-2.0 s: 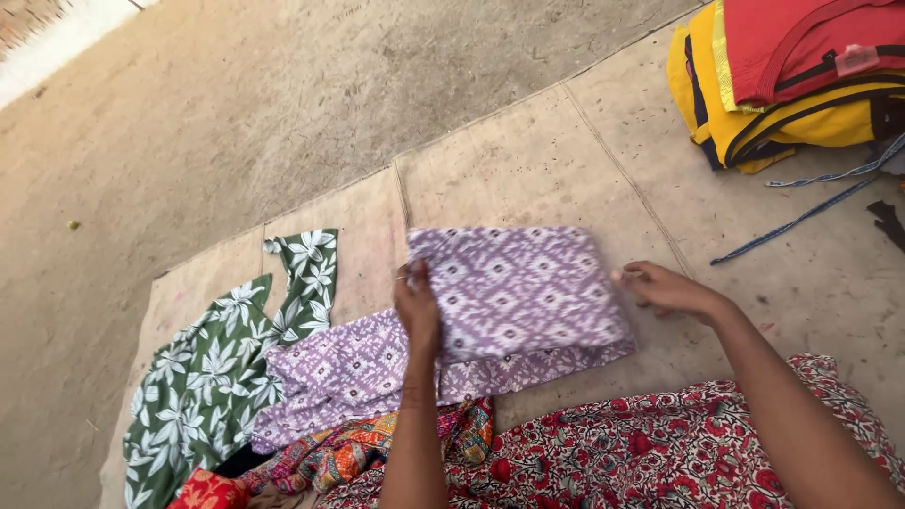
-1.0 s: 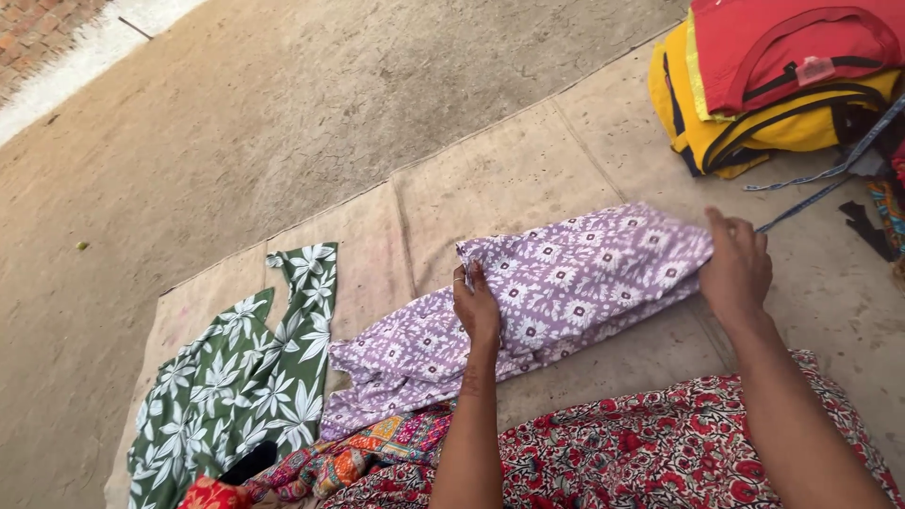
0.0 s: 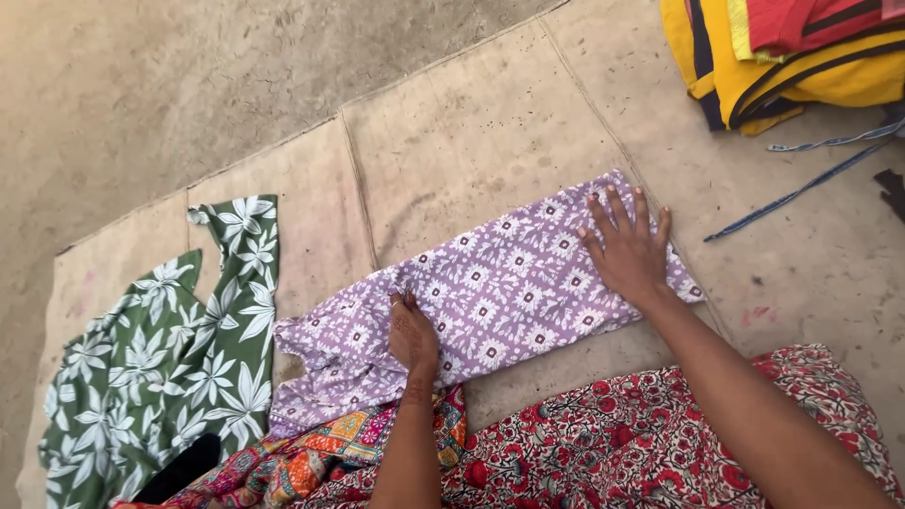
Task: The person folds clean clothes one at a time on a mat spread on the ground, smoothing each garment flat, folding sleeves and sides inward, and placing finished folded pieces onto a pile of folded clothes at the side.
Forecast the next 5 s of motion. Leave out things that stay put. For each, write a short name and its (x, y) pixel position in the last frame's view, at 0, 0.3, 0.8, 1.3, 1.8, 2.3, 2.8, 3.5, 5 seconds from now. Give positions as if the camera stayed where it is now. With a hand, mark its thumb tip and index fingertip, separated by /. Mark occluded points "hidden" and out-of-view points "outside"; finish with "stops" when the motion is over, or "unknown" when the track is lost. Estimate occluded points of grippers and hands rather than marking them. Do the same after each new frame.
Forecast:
purple and white patterned garment: (488, 300) (485, 303) (485, 301) (578, 279) (576, 275) (519, 324) (445, 334) (447, 326) (502, 294)
left hand: (409, 301)/(402, 301) (416, 307)/(398, 303) (492, 344)/(474, 311) (581, 327)/(562, 291) (571, 335)/(553, 299) (405, 378)/(421, 347) (380, 357)/(388, 342) (389, 334)/(350, 339) (543, 413)/(536, 380)
right hand: (584, 237)/(592, 201) (592, 245)/(601, 208) (651, 255)/(648, 238) (805, 183)/(773, 176) (747, 231)/(778, 225) (596, 251)/(599, 246) (410, 419)/(395, 380) (467, 302)/(473, 262) (593, 306)/(604, 271)

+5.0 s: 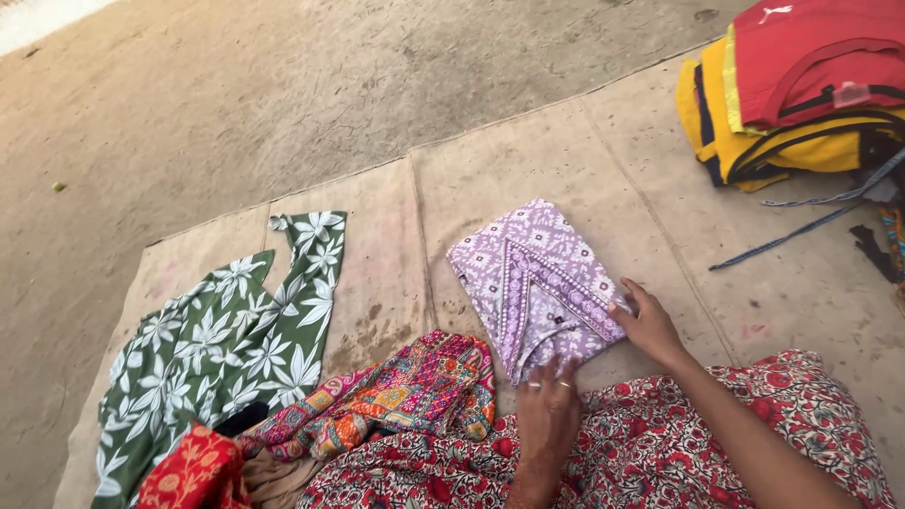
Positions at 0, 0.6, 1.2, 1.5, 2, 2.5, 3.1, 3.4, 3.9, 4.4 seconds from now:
purple and white patterned garment: (537, 287) (539, 295) (545, 299) (544, 291) (539, 299) (542, 312) (647, 277) outside outside outside
left hand: (567, 388)/(564, 357) (542, 386)/(511, 352) (479, 308)/(489, 313) (481, 294)/(493, 305) (487, 319)/(476, 332) (523, 360)/(502, 349) (594, 309)/(580, 273) (816, 200)/(812, 142) outside outside
right hand: (615, 309)/(625, 283) (626, 319)/(611, 295) (619, 301)/(618, 281) (616, 298)/(616, 276) (617, 305)/(617, 277) (611, 331)/(615, 310) (701, 304)/(687, 275) outside outside outside

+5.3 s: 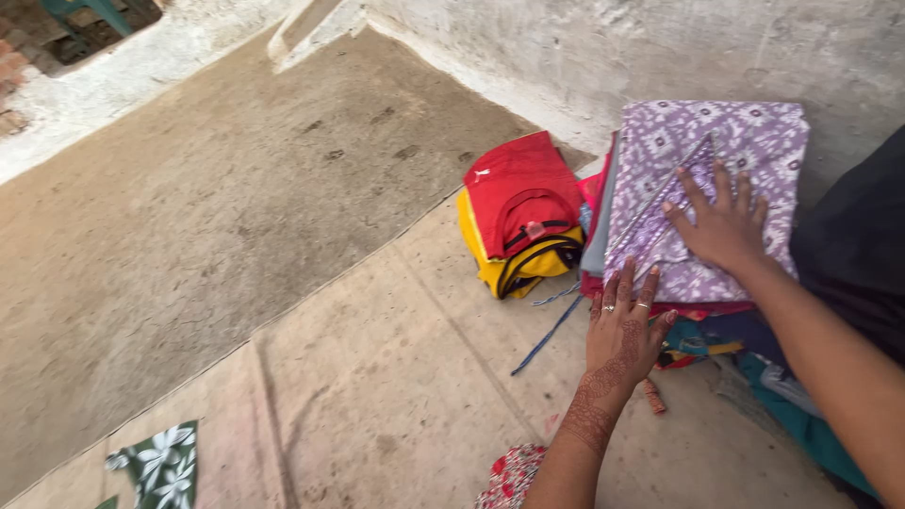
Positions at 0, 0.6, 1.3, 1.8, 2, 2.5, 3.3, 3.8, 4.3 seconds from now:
purple and white patterned garment: (703, 195) (648, 210) hidden hidden hidden hidden hidden hidden hidden
green leaf-print pants: (163, 474) (163, 474) (163, 474) (163, 474) outside outside (315, 423) (303, 435) (312, 425)
left hand: (675, 317)/(655, 270) (436, 360)/(401, 316) outside outside outside outside outside outside/(248, 498) outside
right hand: (665, 211)/(681, 172) (472, 267)/(477, 215) outside outside outside outside (438, 324)/(439, 322) (400, 440)/(390, 414) (389, 423)/(376, 413)

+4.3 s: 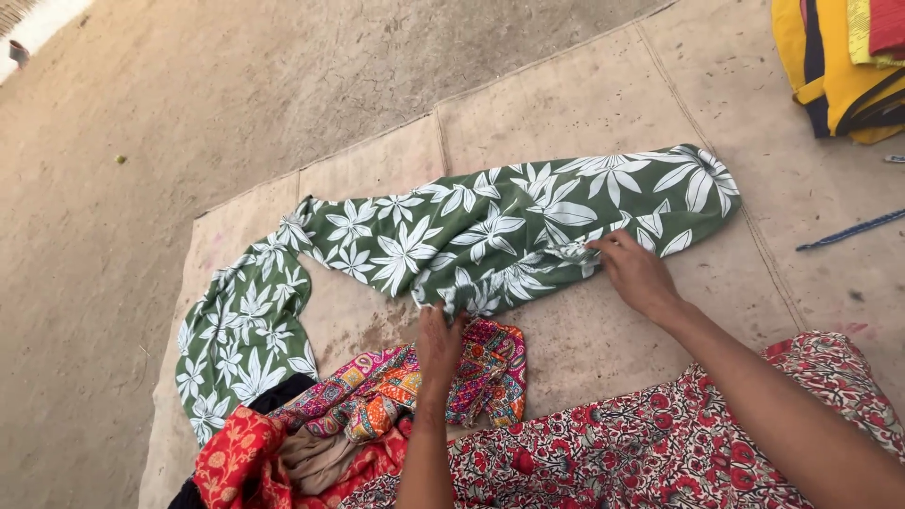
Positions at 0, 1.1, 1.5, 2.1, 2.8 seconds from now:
green leaf-print pants: (516, 229) (526, 266) (509, 242) (529, 231) (581, 229)
left hand: (461, 316)/(441, 301) (608, 405)/(596, 332) (563, 283)/(499, 266) (677, 269)/(610, 205) (724, 231)/(636, 144)
right hand: (604, 255)/(591, 239) (678, 253)/(658, 232) (618, 299)/(601, 281) (580, 291)/(624, 240) (691, 223)/(682, 207)

